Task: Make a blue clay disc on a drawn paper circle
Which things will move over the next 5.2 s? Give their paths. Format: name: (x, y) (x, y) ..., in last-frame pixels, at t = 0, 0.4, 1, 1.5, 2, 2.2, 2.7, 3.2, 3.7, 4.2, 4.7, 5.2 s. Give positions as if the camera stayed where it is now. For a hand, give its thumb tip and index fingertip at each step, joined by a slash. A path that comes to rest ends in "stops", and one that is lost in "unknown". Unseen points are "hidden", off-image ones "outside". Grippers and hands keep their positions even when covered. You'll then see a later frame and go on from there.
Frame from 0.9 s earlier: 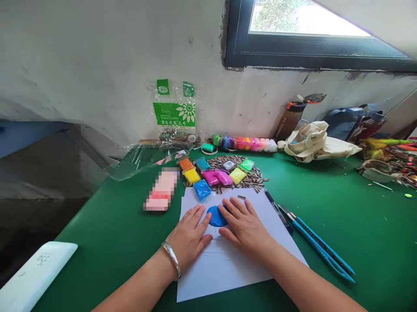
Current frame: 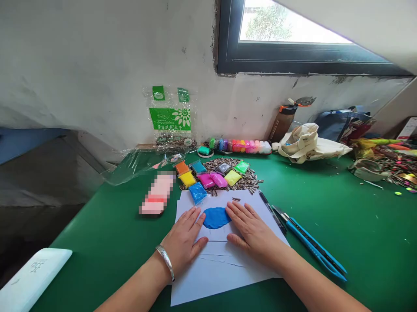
left hand: (205, 236)/(207, 214) (210, 240)/(210, 217) (219, 249)/(220, 221) (220, 248)/(219, 220) (221, 249)/(219, 220) (221, 249)/(219, 220) (212, 238)/(213, 214) (205, 229)/(208, 215) stops
right hand: (229, 236)/(224, 208) (229, 235)/(224, 208) (232, 241)/(226, 214) (224, 240)/(219, 214) (224, 242)/(218, 214) (224, 242)/(218, 215) (221, 235)/(215, 211) (214, 224)/(210, 206) (214, 237)/(206, 226) (215, 239)/(208, 225) (216, 234)/(209, 222) (215, 235)/(210, 221)

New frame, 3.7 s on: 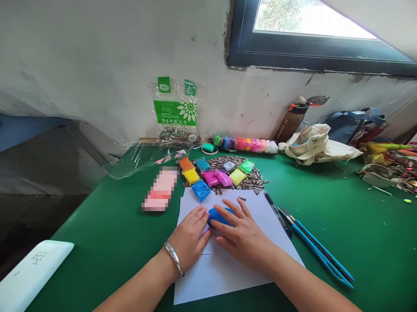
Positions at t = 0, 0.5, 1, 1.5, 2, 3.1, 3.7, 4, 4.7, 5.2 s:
right hand: (219, 238)/(211, 226) (221, 240)/(213, 225) (221, 235)/(214, 221) (220, 236)/(215, 221) (223, 224)/(219, 213) (222, 219)/(217, 206) (224, 219)/(219, 208) (223, 220)/(217, 207) (224, 222)/(218, 207) (225, 226)/(218, 208)

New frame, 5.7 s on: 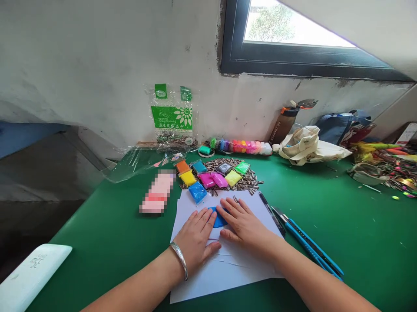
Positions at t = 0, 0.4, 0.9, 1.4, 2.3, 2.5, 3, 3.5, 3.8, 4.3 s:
right hand: (221, 233)/(216, 208) (221, 233)/(216, 209) (222, 234)/(217, 208) (227, 228)/(224, 204) (226, 229)/(222, 217) (227, 228)/(223, 218) (224, 236)/(219, 225) (219, 244)/(210, 226) (220, 245)/(212, 224) (224, 239)/(216, 223)

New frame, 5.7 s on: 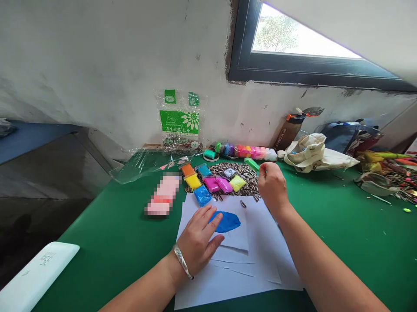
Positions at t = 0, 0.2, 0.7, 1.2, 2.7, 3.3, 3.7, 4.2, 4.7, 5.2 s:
blue clay disc: (224, 221) (224, 221) (224, 221) (224, 221) (224, 221) (224, 221) (224, 221) (237, 228) (233, 230) (233, 231)
green clay packet: (252, 164) (235, 186) (219, 209) (217, 212) (233, 199) stops
pink clay packet: (224, 185) (224, 185) (224, 185) (224, 185) (230, 176) (217, 208) (214, 209) stops
left hand: (220, 237)/(224, 216) (219, 219)/(216, 195) (225, 214)/(223, 211) (223, 215)/(223, 209) (221, 235)/(221, 215) (222, 215)/(220, 207) (219, 212)/(217, 208) stops
right hand: (262, 169)/(258, 170) (249, 186)/(248, 188) (227, 211)/(226, 207) (226, 213)/(227, 211) (232, 182)/(230, 178) (228, 212)/(222, 202) (248, 208)/(243, 202) (236, 220)/(238, 224) (223, 234)/(232, 235) (221, 229)/(231, 233)

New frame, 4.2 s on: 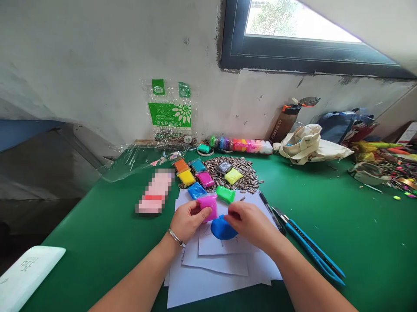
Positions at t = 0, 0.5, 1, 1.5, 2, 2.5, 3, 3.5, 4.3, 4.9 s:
right hand: (229, 215)/(232, 219) (216, 230)/(226, 231) (215, 225)/(225, 229) (216, 221)/(225, 225) (215, 219)/(224, 224) (220, 215)/(229, 225) (221, 241)/(212, 223) (217, 242)/(211, 225) (225, 232)/(216, 222) (219, 240)/(211, 224)

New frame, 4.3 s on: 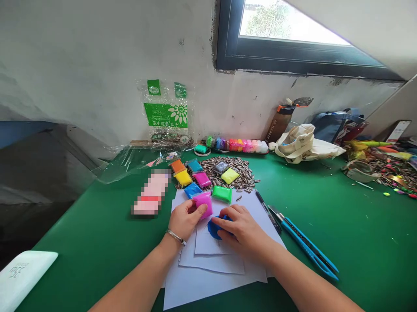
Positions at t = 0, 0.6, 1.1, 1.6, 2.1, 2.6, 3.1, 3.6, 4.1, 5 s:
left hand: (207, 205)/(205, 206) (207, 206)/(206, 206) (207, 205)/(206, 204) (207, 204)/(203, 206) (206, 203)/(202, 204) (206, 203)/(203, 204) (205, 206)/(204, 203) (211, 214)/(209, 199) (211, 214)/(211, 203) (202, 212)/(213, 197)
right hand: (221, 232)/(212, 222) (215, 240)/(208, 224) (215, 240)/(209, 222) (243, 217)/(228, 214) (240, 220)/(222, 216) (234, 225)/(219, 224) (230, 209)/(218, 208) (211, 208)/(211, 204) (219, 206)/(216, 210) (211, 209)/(214, 218)

